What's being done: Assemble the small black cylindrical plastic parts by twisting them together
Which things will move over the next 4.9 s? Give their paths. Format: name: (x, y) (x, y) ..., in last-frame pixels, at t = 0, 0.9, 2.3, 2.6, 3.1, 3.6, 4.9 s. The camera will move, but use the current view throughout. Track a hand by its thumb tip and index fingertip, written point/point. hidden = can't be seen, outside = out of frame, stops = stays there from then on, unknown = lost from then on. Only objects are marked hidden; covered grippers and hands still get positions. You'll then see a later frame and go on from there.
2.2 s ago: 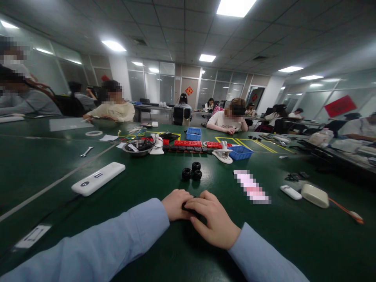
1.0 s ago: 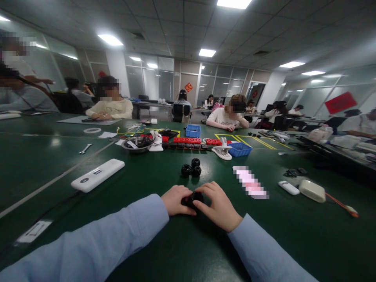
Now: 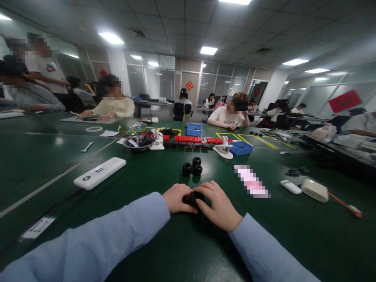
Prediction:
left hand: (197, 213)/(190, 201) (197, 212)/(189, 202) (192, 188)/(195, 178) (197, 200)/(207, 183) (196, 206)/(207, 196) (201, 208)/(202, 194) (207, 187)/(195, 181)
right hand: (199, 200)/(192, 193) (197, 205)/(196, 216) (222, 207)/(212, 203) (201, 217)/(197, 186) (196, 214)/(190, 193) (195, 213)/(195, 202) (194, 212)/(196, 202)

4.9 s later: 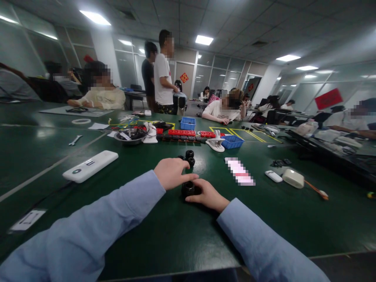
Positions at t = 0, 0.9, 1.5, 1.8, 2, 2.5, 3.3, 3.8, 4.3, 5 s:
left hand: (198, 177)/(188, 171) (186, 191)/(196, 184) (188, 190)/(195, 183) (189, 191)/(193, 182) (190, 192)/(191, 181) (197, 191)/(186, 181) (196, 184)/(187, 178) (188, 193)/(197, 186) (186, 191)/(196, 186) (189, 191)/(195, 184)

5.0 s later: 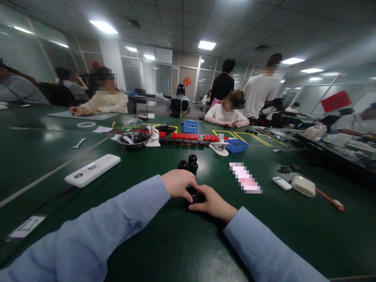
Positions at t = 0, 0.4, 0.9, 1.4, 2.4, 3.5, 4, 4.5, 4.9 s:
left hand: (192, 199)/(198, 191) (195, 204)/(192, 190) (207, 201)/(188, 188) (208, 191)/(186, 186) (188, 209)/(202, 201) (200, 210)/(190, 196) (211, 200)/(188, 195) (202, 190)/(181, 187) (185, 202)/(196, 191)
right hand: (189, 209)/(187, 192) (189, 209)/(188, 195) (189, 209)/(190, 198) (189, 208)/(190, 199) (191, 218)/(189, 206) stops

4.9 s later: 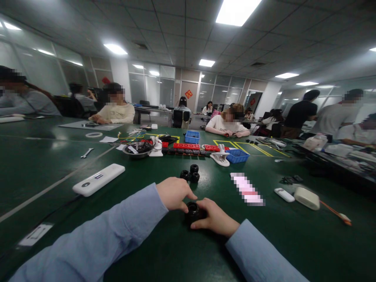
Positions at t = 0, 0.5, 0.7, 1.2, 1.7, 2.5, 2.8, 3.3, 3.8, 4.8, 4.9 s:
left hand: (188, 212)/(198, 201) (191, 217)/(198, 209) (191, 218)/(197, 208) (194, 219)/(194, 206) (199, 220)/(189, 204) (210, 203)/(186, 199) (194, 218)/(202, 204) (191, 220)/(202, 209) (192, 220)/(201, 210) (196, 223)/(194, 207) (196, 222)/(193, 207)

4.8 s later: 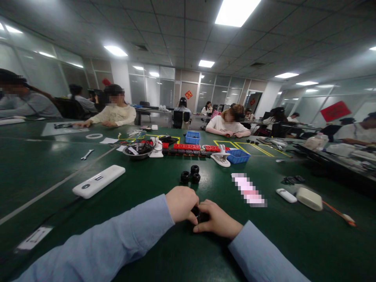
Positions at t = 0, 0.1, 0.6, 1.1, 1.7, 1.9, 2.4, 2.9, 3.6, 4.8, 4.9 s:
left hand: (197, 225)/(195, 208) (198, 224)/(194, 208) (203, 225)/(190, 209) (210, 216)/(193, 201) (194, 226)/(204, 213) (197, 226)/(200, 211) (201, 229)/(193, 208) (208, 226)/(189, 208) (200, 219)/(202, 203) (192, 223)/(195, 210) (194, 223)/(194, 210)

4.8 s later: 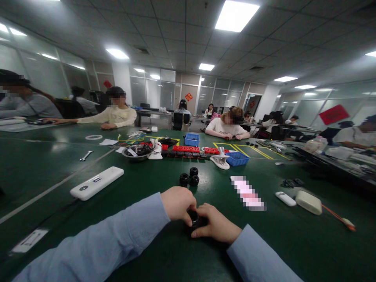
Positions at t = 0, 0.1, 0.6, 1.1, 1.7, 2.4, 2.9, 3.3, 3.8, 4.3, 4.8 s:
left hand: (190, 226)/(193, 213) (191, 226)/(192, 213) (201, 229)/(185, 211) (210, 219)/(184, 213) (190, 222)/(200, 208) (193, 225)/(195, 213) (202, 225)/(187, 214) (212, 209)/(185, 205) (190, 234)/(201, 218) (193, 232)/(201, 219) (197, 232)/(194, 217)

